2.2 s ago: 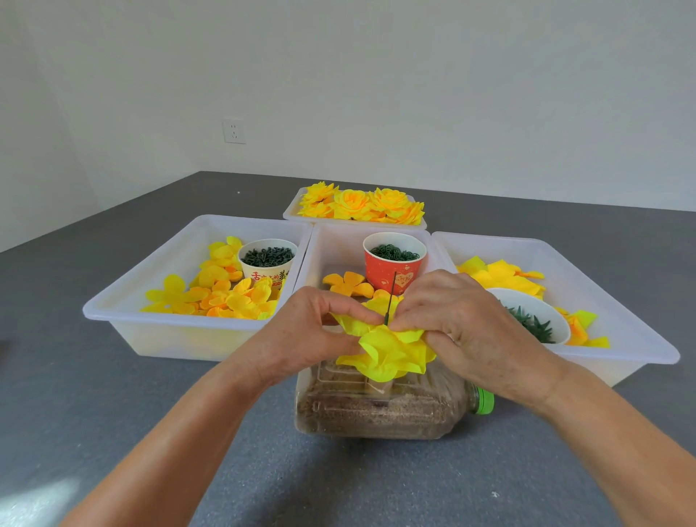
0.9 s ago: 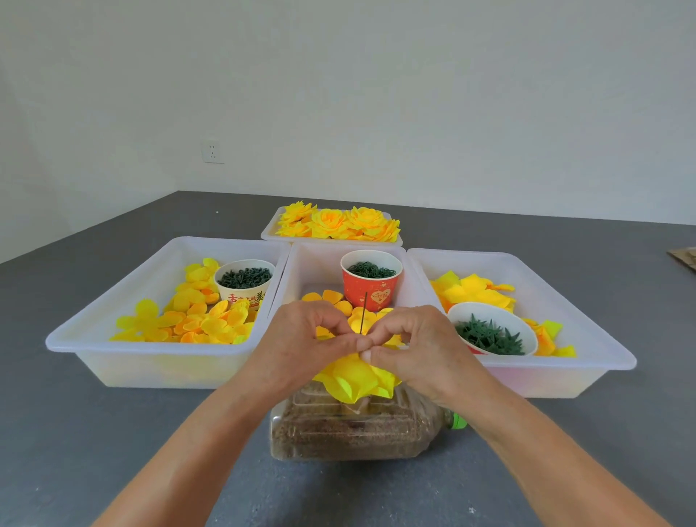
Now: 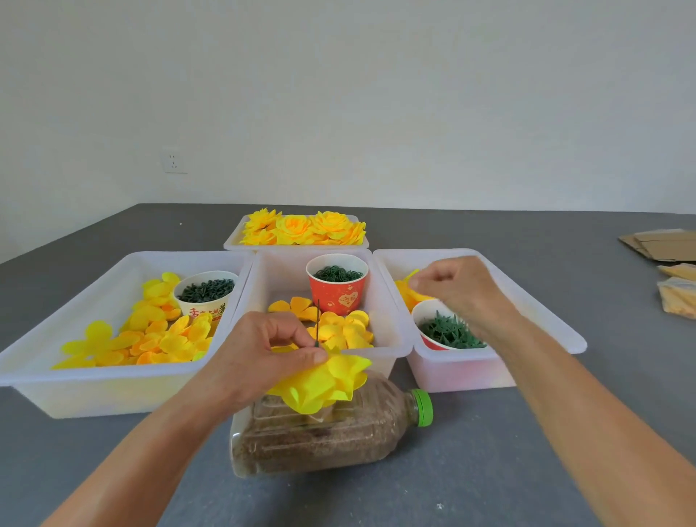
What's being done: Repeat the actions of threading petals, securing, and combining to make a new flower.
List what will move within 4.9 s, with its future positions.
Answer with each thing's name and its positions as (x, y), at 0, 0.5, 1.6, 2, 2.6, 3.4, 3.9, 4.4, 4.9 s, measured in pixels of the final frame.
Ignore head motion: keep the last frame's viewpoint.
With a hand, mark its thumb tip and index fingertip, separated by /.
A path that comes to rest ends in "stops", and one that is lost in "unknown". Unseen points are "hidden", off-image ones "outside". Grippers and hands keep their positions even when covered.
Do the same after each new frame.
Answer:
yellow four-lobed petal piece: hidden hidden (420, 250) (439, 237) (370, 288) (367, 292) (360, 295) (353, 293) (326, 310)
left hand: (326, 356)/(317, 360) (330, 355)/(317, 361) (329, 355)/(317, 362) (328, 354)/(316, 361) (327, 353)/(317, 359) (327, 352)/(318, 359) (328, 350)/(323, 356) (326, 352)/(320, 356) (319, 350)/(323, 346)
right hand: (408, 284)/(410, 285) (413, 285)/(415, 272) (428, 250)/(428, 255) (431, 232)/(432, 236) (368, 301)/(358, 275) (371, 281)/(364, 272) (360, 288)/(360, 275) (352, 284)/(357, 267) (333, 297)/(319, 300)

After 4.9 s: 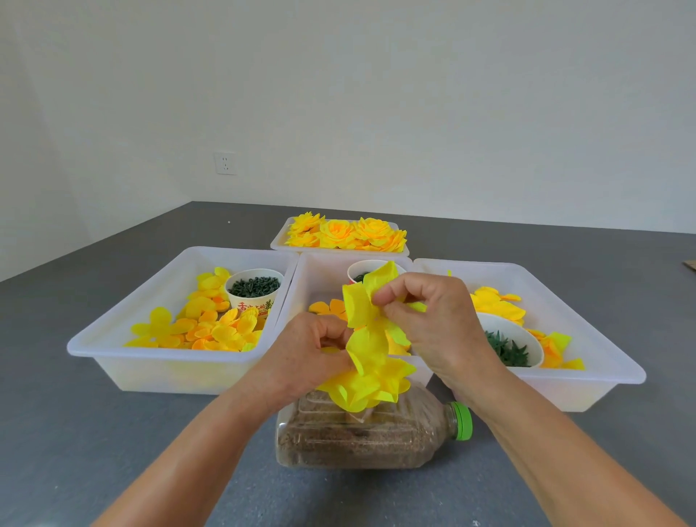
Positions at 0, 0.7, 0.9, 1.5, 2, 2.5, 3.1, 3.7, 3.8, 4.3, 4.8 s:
yellow four-lobed petal piece: (376, 315) (363, 309) (363, 308) (361, 311) (365, 318) (365, 327) (363, 342) (365, 348) (363, 348) (362, 354) (358, 358)
left hand: (365, 353)/(367, 350) (374, 349)/(379, 340) (373, 347)/(374, 342) (369, 353)/(368, 343) (369, 350)/(374, 346) (365, 349)/(369, 355) (363, 363)/(367, 358) (359, 356)/(365, 352) (359, 357)/(367, 351) (359, 369)/(359, 333) (364, 371)/(365, 299)
right hand: (382, 303)/(372, 305) (361, 305)/(352, 280) (363, 308)/(355, 293) (364, 305)/(359, 299) (369, 318)/(361, 308) (374, 329)/(358, 315) (360, 337)/(345, 327) (372, 393)/(364, 340) (374, 386)/(363, 349) (375, 354)/(361, 349) (373, 361)/(354, 356)

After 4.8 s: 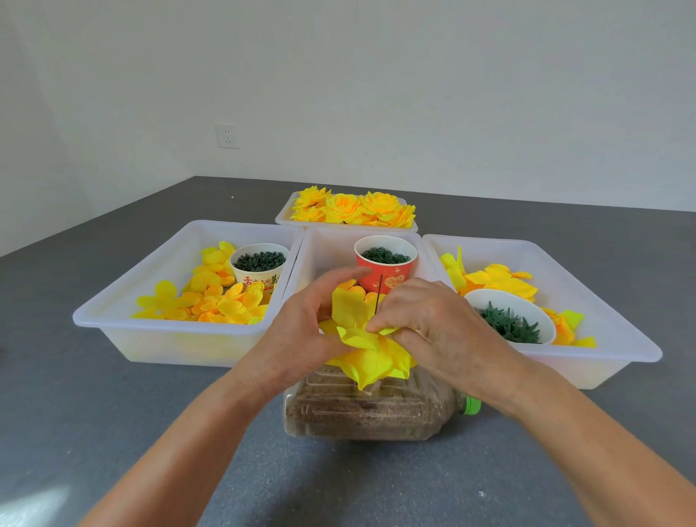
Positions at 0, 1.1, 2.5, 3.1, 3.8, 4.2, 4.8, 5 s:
yellow four-lobed petal piece: (368, 331) (367, 335) (369, 343) (374, 341) (371, 347) (369, 348) hidden hidden
left hand: (374, 344)/(375, 272) (357, 355)/(371, 317) (368, 330)/(375, 324) (364, 335)/(377, 317) (378, 327)/(377, 330) (377, 328)/(376, 329) (385, 328)/(377, 333) (383, 328)/(374, 334)
right hand: (383, 335)/(363, 330) (400, 361)/(380, 355) (364, 333)/(372, 338) (386, 312)/(379, 313) (371, 334)/(374, 333) (371, 334)/(374, 333) (502, 316)/(500, 310) (496, 332)/(485, 320)

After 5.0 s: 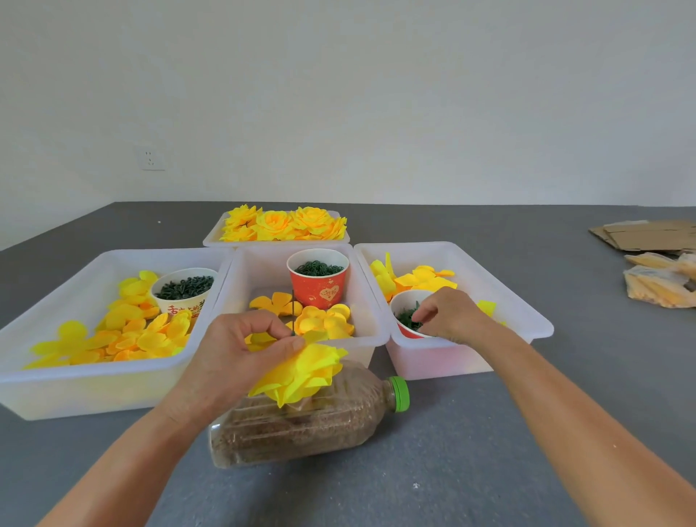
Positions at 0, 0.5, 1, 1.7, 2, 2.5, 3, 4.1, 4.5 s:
green star-shaped plastic calyx: hidden hidden (426, 288) (373, 281) (305, 285) (287, 291) (283, 291) (292, 320) (289, 334)
right hand: (422, 329)/(412, 319) (427, 310)/(427, 315) (432, 287)/(430, 290) (374, 280)/(370, 265) (309, 288)/(300, 277) (285, 295)/(282, 278) (284, 292)/(286, 284) (294, 315)/(287, 309) (290, 333)/(284, 323)

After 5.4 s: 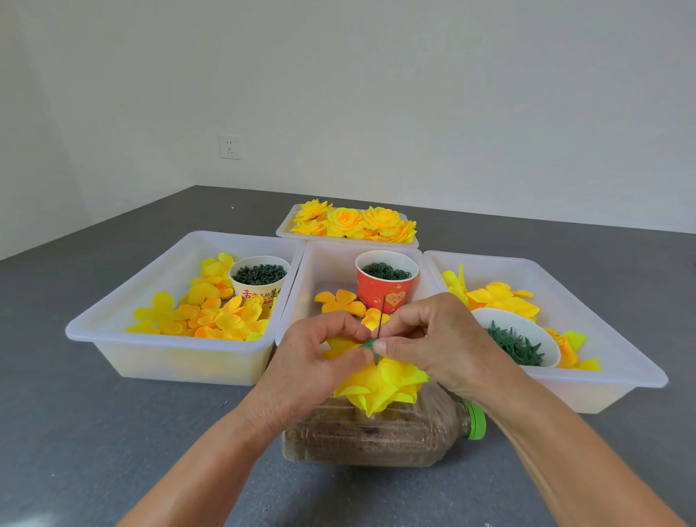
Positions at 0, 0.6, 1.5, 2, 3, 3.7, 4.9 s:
left hand: (378, 352)/(374, 344) (371, 336)/(375, 341) (371, 346)/(377, 345) (370, 353)/(372, 356) (384, 354)/(375, 341) (383, 361)/(371, 357) (387, 327)/(385, 332)
right hand: (369, 346)/(371, 348) (369, 352)/(374, 346) (369, 348)/(375, 347) (368, 357)/(377, 362) (373, 348)/(374, 348) (372, 349)/(374, 353) (365, 349)/(378, 363)

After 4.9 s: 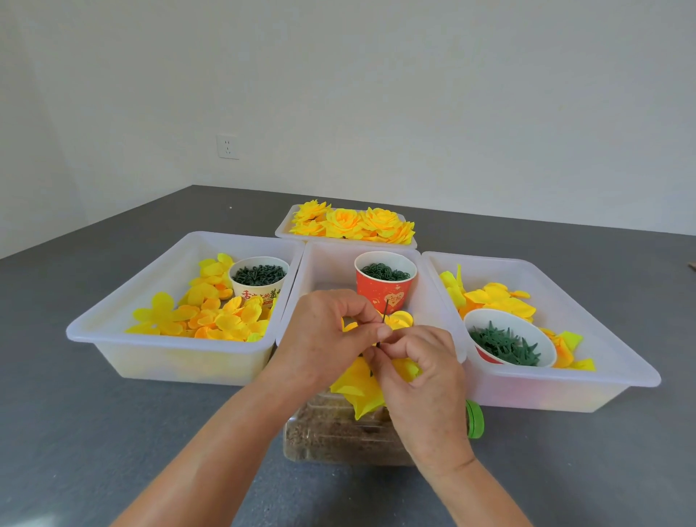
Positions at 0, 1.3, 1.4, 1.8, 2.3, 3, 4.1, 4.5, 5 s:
right hand: (366, 350)/(378, 364) (370, 345)/(378, 359) (360, 348)/(378, 364) (361, 353)/(375, 364) (371, 344)/(372, 357) (360, 352)/(363, 347) (360, 354)/(371, 357) stops

